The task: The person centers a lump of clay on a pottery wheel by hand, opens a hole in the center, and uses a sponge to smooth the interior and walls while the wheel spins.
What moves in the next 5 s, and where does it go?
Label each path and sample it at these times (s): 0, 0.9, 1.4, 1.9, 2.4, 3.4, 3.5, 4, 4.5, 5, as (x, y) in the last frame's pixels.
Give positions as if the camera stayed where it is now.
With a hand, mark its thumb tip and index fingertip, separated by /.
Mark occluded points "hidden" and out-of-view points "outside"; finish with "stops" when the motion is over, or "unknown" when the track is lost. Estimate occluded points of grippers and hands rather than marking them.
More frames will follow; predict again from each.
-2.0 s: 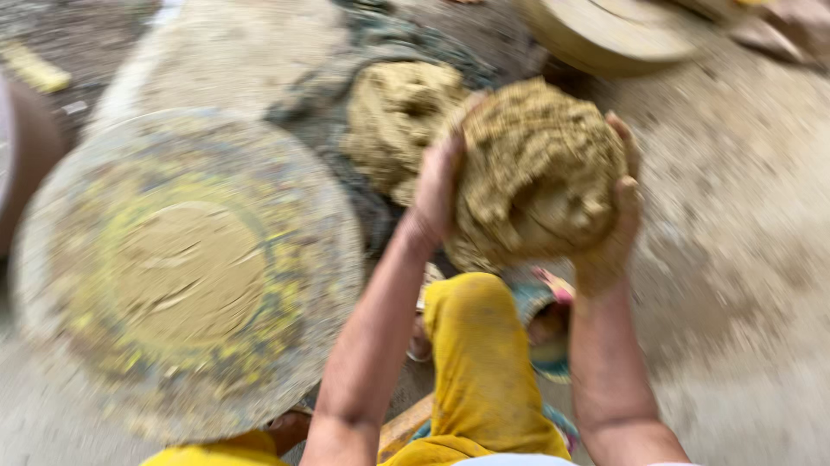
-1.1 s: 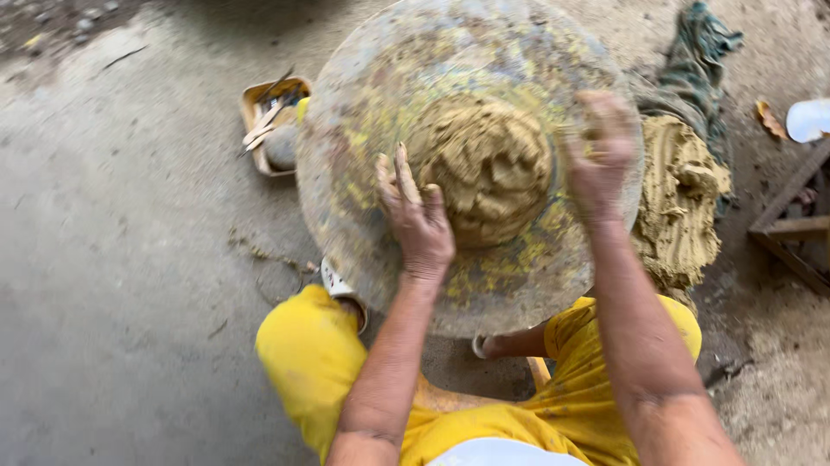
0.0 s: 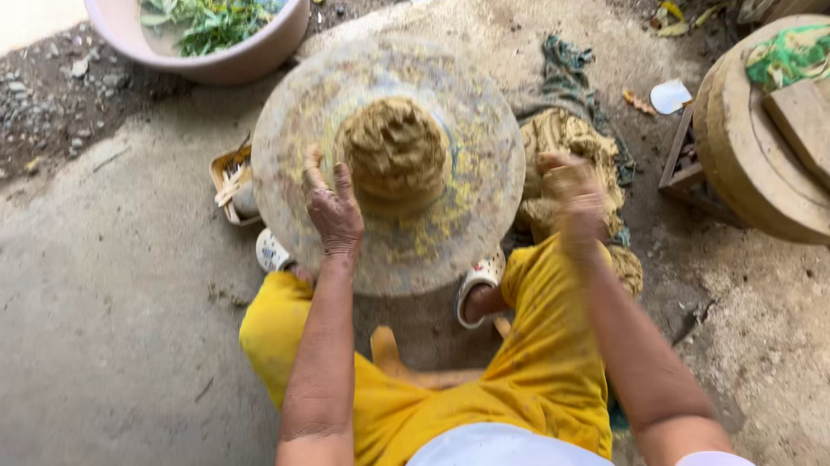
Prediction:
lump of ochre clay: (393, 155) (380, 123) (380, 136) (394, 135) (390, 136) (389, 147) (386, 137) (395, 122) (372, 139) (381, 144)
round paint-speckled pottery wheel: (389, 166) (389, 166) (388, 167) (402, 174) (404, 184) (410, 194) (409, 191) (399, 162) (400, 180) (407, 176)
left hand: (345, 167)/(320, 150) (324, 121)/(292, 98) (282, 219)/(267, 230) (434, 287)/(429, 286) (481, 318)/(468, 304) (499, 340)/(484, 308) (499, 339)/(487, 312) (289, 208)/(248, 215) (419, 274)/(406, 277) (470, 310)/(458, 298)
right hand: (556, 170)/(547, 161) (429, 98)/(436, 82) (411, 76)/(414, 58) (385, 16)/(400, 12) (410, 36)/outside (344, 128)/(331, 48) (344, 36)/outside outside (330, 75)/(333, 16) (348, 99)/(348, 45)

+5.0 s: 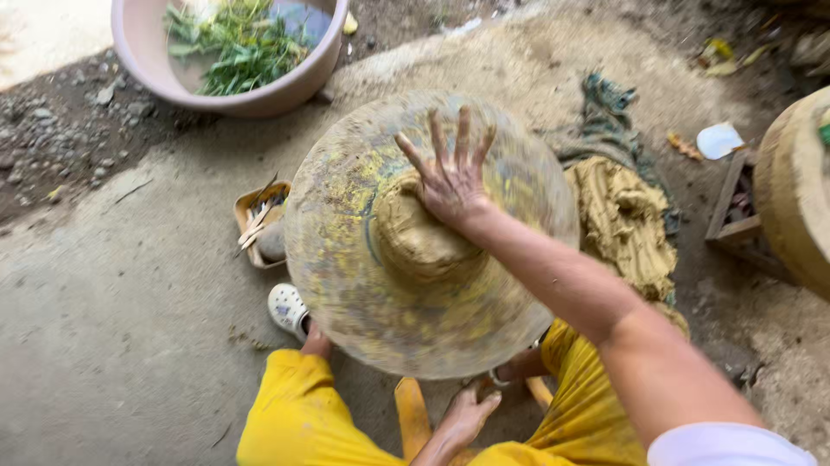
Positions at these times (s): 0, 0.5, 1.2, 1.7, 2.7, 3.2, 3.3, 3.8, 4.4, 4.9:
lump of ochre clay: (425, 233) (414, 249) (413, 240) (420, 237) (421, 217) (422, 220) (422, 219) (419, 221) (418, 223) (424, 228)
round paint-speckled pottery wheel: (431, 236) (420, 253) (421, 244) (424, 236) (422, 228) (424, 233) (426, 229) (423, 231) (421, 232) (427, 239)
left hand: (501, 398)/(484, 378) (506, 408)/(491, 385) (510, 412)/(498, 391) (510, 410)/(504, 393) (297, 262)/(274, 263) (341, 313)/(307, 326) (356, 323)/(318, 334) (324, 307)/(309, 319) (319, 314)/(313, 315) (388, 357)/(377, 357)
right hand: (394, 185)/(399, 130) (378, 174)/(375, 120) (377, 188)/(384, 129) (386, 185)/(386, 136) (427, 220)/(454, 153) (444, 189)/(438, 166) (442, 186)/(429, 159) (436, 210)/(444, 155) (430, 218)/(458, 140) (432, 186)/(439, 170)

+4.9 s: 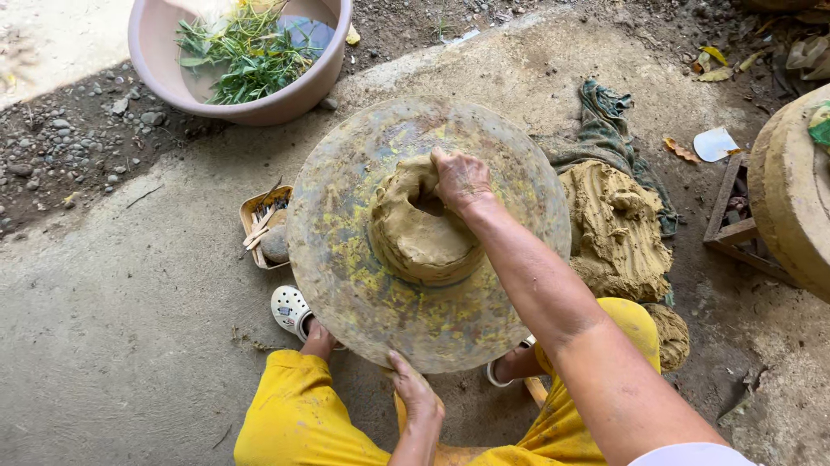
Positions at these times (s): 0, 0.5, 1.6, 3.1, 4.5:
left hand: (389, 349)/(380, 350) (329, 306)/(318, 311) (367, 342)/(354, 344) (372, 352)/(365, 353) (376, 350)/(374, 348)
right hand: (433, 181)/(440, 166) (429, 210)/(446, 143) (433, 178)/(432, 162) (425, 191)/(427, 154) (426, 220)/(433, 146)

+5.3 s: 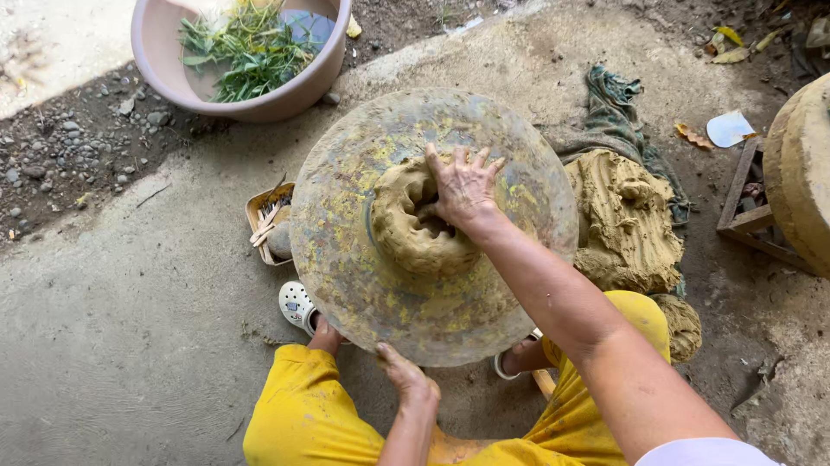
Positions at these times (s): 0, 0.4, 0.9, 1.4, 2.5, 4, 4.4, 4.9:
lump of ochre clay: (424, 217) (427, 221) (424, 223) (424, 224) (434, 223) (416, 202) stops
round paint-speckled pottery wheel: (433, 228) (433, 231) (432, 234) (431, 230) (432, 233) (409, 214) stops
left hand: (376, 345)/(378, 347) (446, 358)/(450, 355) (408, 349)/(412, 352) (378, 346)/(367, 358) (456, 335)/(454, 315) (277, 281)/(299, 271) (349, 318)/(329, 338) (370, 323)/(346, 339)
right hand: (425, 215)/(430, 146) (429, 174)/(422, 159) (429, 203)/(435, 154) (432, 220)/(399, 152) (423, 188)/(410, 135) (476, 237)/(472, 214) (470, 238)/(472, 218) (468, 239)/(470, 220)

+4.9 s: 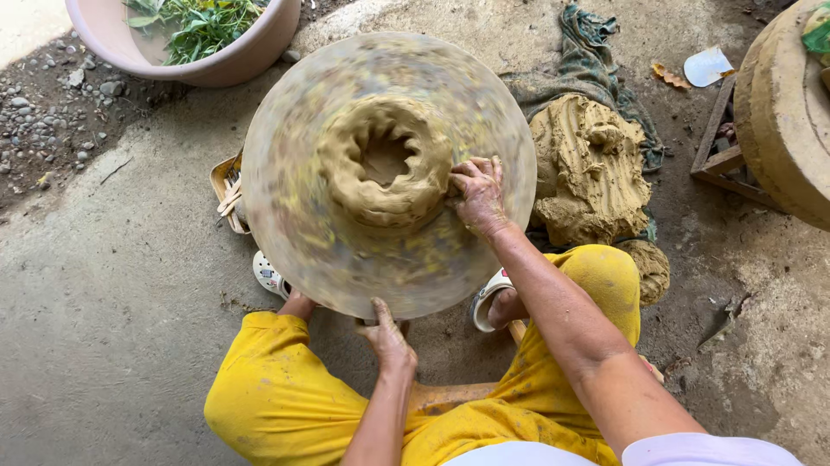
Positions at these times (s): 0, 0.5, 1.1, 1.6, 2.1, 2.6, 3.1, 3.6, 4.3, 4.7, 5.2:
lump of ochre clay: (386, 163) (384, 164) (385, 168) (376, 169) (376, 169) (376, 169) (376, 169) (376, 169) (368, 161) (365, 164) (360, 157)
round paint-speckled pottery wheel: (389, 176) (386, 178) (386, 180) (356, 179) (355, 171) (355, 171) (355, 171) (386, 183) (386, 184) (369, 182) (378, 180)
small scrap of clay: hidden hidden (450, 194) (489, 205) hidden hidden hidden hidden hidden hidden hidden
left hand: (355, 293)/(335, 311) (342, 290)/(337, 312) (476, 329)/(466, 315) (467, 334)/(459, 317) (451, 337)/(446, 326) (448, 355)/(443, 340) (458, 360)/(452, 342) (264, 219)/(244, 214) (473, 346)/(472, 332) (401, 324)/(405, 316) (318, 273)/(298, 290)
right hand: (447, 202)/(448, 182) (444, 203)/(443, 186) (443, 212)/(443, 194) (485, 226)/(482, 200) (664, 227)/(649, 192) (586, 400)/(583, 391) (615, 397)/(609, 388) (559, 222)/(537, 183) (380, 142)/(402, 106) (375, 145)/(400, 112) (371, 140)/(395, 102)

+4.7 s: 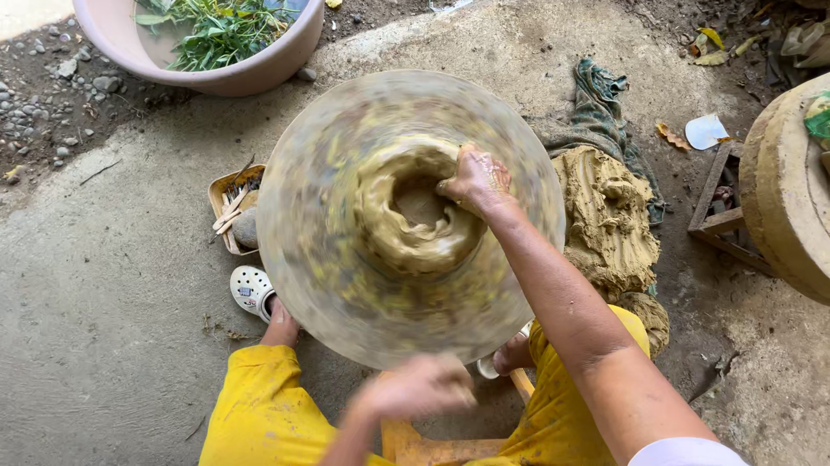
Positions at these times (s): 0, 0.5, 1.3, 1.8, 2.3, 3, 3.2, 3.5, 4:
lump of ochre clay: (419, 207) (415, 199) (411, 201) stops
left hand: (454, 391)/(452, 378) (351, 314)/(320, 326) (307, 292)/(268, 293) (465, 377)/(460, 376) (455, 371)/(453, 364) (358, 324)/(318, 331) (272, 269)/(250, 272) (340, 311)/(291, 327) (309, 293)/(261, 298)

